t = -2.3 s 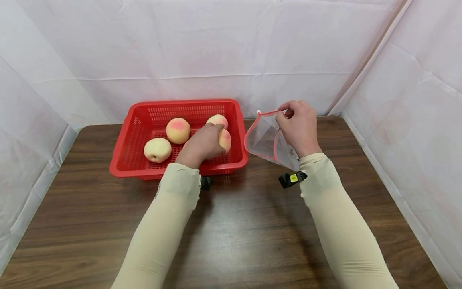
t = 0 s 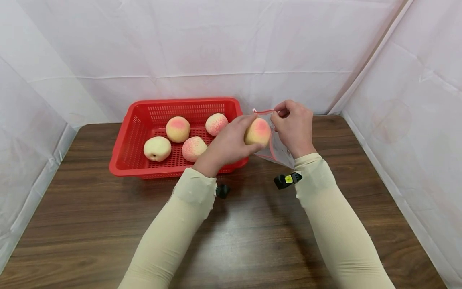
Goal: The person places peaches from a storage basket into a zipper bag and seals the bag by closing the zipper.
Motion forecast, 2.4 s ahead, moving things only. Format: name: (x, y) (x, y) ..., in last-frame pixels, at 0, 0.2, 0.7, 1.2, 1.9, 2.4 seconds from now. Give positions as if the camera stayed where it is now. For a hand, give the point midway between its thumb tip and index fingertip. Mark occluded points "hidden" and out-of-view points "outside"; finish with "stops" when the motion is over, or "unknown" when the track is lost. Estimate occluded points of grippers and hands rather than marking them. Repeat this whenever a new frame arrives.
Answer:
yellow-orange peach with pink blush: (258, 133) (258, 135) (262, 144) (284, 139) (284, 140) hidden
left hand: (255, 131) (256, 133) (256, 135) (246, 129) (215, 123) (205, 128)

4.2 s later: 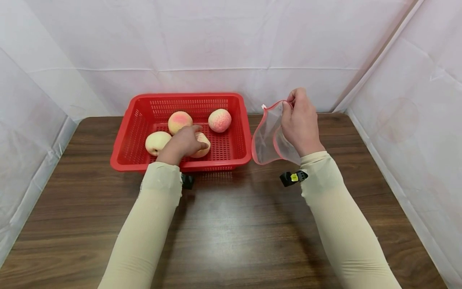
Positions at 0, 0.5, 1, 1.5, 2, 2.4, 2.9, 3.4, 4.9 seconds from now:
clear zipper bag with pink trim: (276, 138) (274, 141) (274, 137) (272, 135) (275, 148) (273, 143) (269, 138) stops
pale peach with speckled pink blush: (199, 144) (199, 145) (199, 145) (199, 145) (199, 145) (200, 146) (199, 142) (203, 137) (217, 137)
left hand: (202, 137) (202, 138) (202, 139) (202, 139) (202, 139) (202, 141) (201, 138) (204, 135) (217, 135)
right hand: (279, 104) (269, 113) (268, 106) (273, 102) (270, 122) (268, 117) (269, 108) (269, 107) (267, 111)

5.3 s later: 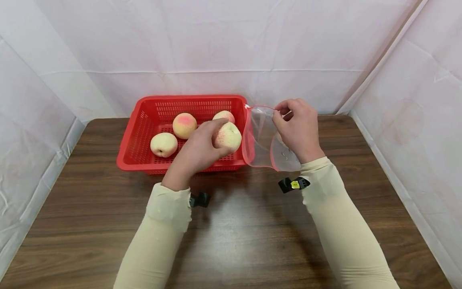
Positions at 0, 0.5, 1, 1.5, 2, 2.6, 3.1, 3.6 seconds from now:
pale peach with speckled pink blush: (227, 138) (237, 133) (237, 133) (250, 137) (254, 142) (255, 142) (279, 151) (280, 151)
left hand: (226, 135) (234, 132) (236, 133) (247, 137) (250, 142) (252, 142) (245, 138) (234, 132)

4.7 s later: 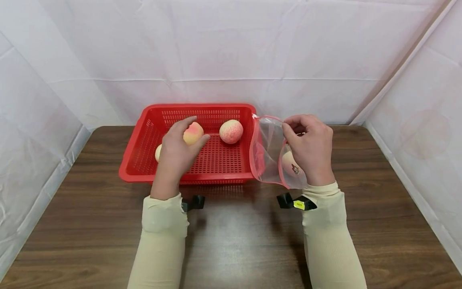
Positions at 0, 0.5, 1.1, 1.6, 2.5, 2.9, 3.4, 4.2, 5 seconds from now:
pale cream peach: (163, 153) (163, 153) (163, 153) (163, 153) (171, 154) (171, 153) (172, 152) (172, 152) (172, 147)

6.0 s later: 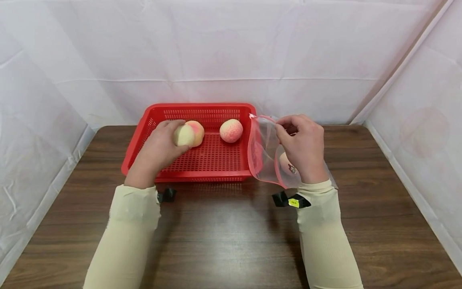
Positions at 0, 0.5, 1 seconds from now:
pale cream peach: (183, 136) (191, 139) (204, 143)
left hand: (186, 136) (194, 139) (205, 145)

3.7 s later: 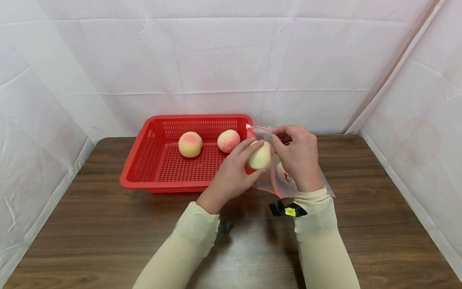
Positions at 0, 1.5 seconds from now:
pale cream peach: (260, 156) (281, 180)
left hand: (258, 157) (228, 144)

